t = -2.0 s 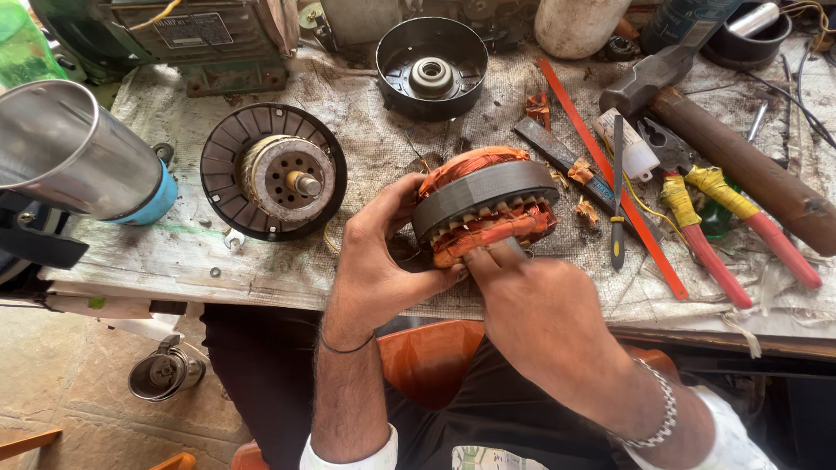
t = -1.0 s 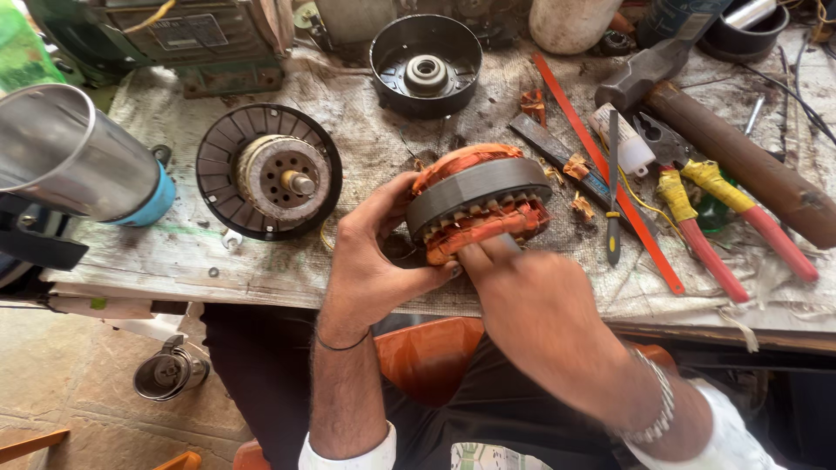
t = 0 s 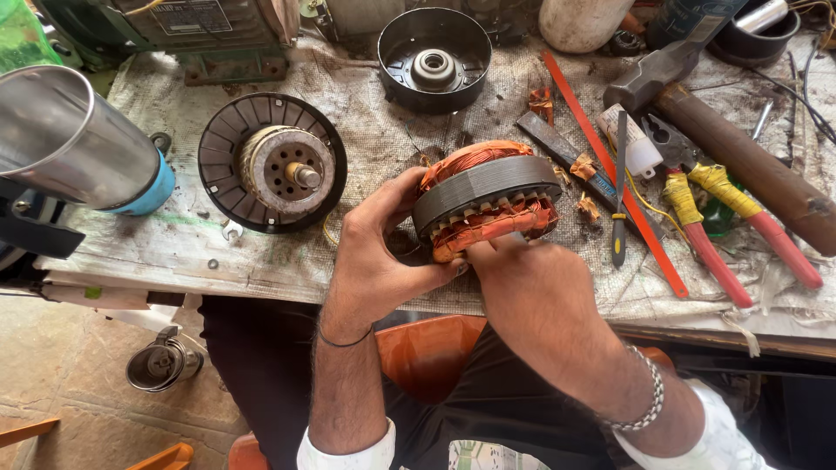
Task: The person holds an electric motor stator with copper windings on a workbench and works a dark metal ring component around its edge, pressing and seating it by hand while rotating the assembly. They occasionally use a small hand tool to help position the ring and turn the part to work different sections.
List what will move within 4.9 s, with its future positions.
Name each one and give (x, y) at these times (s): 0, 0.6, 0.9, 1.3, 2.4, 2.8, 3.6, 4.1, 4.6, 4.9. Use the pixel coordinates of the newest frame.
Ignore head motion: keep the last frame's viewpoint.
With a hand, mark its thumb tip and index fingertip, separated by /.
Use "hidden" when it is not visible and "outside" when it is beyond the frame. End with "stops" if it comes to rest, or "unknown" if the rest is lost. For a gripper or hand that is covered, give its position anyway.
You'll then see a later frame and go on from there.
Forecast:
dark piece of sandpaper: (515, 240) (513, 247) (510, 247) (486, 265) (577, 241) (556, 244) (506, 249) (518, 255) (503, 267) (487, 263)
left hand: (454, 267)/(436, 168) (456, 267)/(438, 168) (458, 263)/(436, 169) (460, 263)/(433, 165) (461, 256)/(429, 161) (462, 255)/(433, 162) (467, 262)/(434, 174) (475, 270)/(431, 187) (473, 272)/(431, 191) (469, 267)/(431, 186)
right hand: (497, 277)/(487, 259) (496, 283)/(483, 249) (496, 293)/(485, 253) (509, 293)/(489, 246) (598, 244)/(586, 200) (554, 273)/(540, 216) (533, 276)/(510, 234) (522, 276)/(522, 233) (487, 272)/(489, 250) (485, 270)/(491, 263)

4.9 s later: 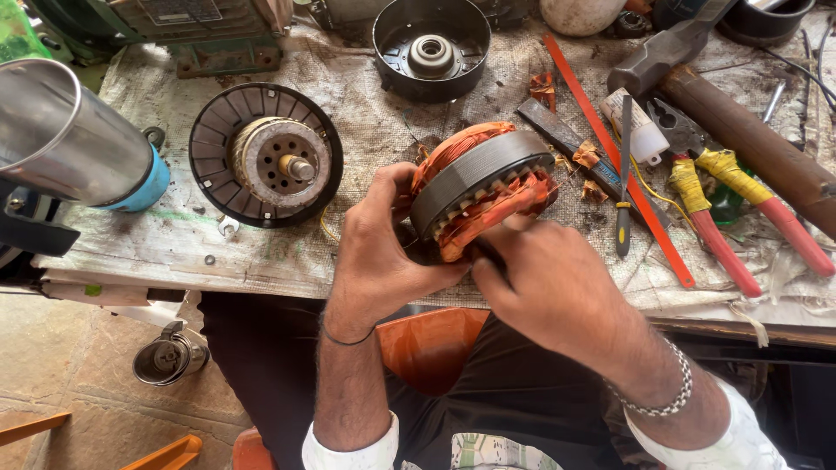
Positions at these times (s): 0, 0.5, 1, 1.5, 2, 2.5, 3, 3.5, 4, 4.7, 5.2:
motor stator with copper windings: (482, 191) (487, 192) (484, 191) (483, 190) (484, 189) (488, 188) (488, 189) (488, 189) (501, 190) (513, 189) (508, 189)
dark piece of sandpaper: (487, 255) (489, 262) (489, 266) (477, 273) (477, 267) (480, 260) (483, 267) (489, 268) (498, 265) (507, 269) (500, 267)
left hand: (469, 260)/(429, 177) (470, 262)/(430, 179) (463, 262)/(428, 177) (459, 260)/(426, 177) (465, 257)/(430, 176) (463, 255)/(431, 178) (462, 258)/(431, 179) (465, 256)/(432, 175) (477, 263)/(446, 155) (468, 256)/(445, 143) (467, 255)/(441, 148)
right hand: (485, 263)/(492, 255) (485, 274)/(496, 249) (496, 280)/(490, 239) (494, 282)/(479, 246) (497, 264)/(481, 240) (508, 277)/(490, 239) (496, 270)/(490, 249) (503, 269)/(485, 240) (518, 264)/(501, 237) (534, 280)/(509, 236) (532, 274)/(509, 230)

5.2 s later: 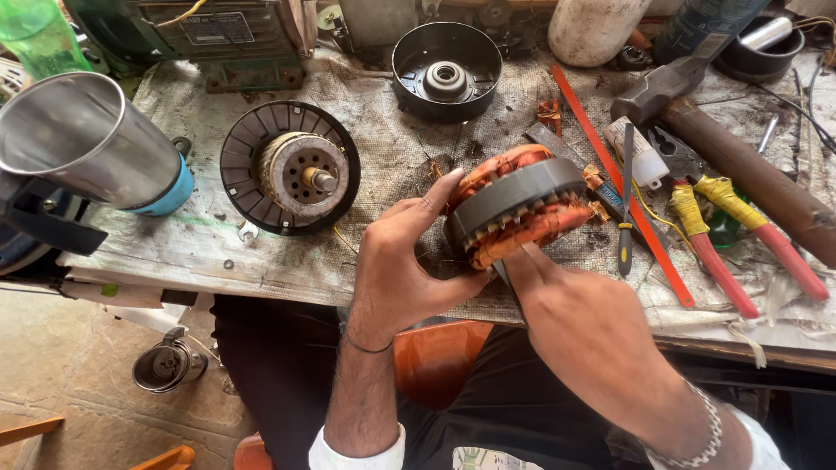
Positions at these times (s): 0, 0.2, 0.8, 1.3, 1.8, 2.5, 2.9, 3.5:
left hand: (476, 267)/(456, 166) (473, 268)/(452, 165) (481, 270)/(455, 166) (480, 269)/(453, 162) (488, 273)/(456, 155) (496, 276)/(452, 151) (489, 265)/(456, 153) (489, 271)/(462, 157)

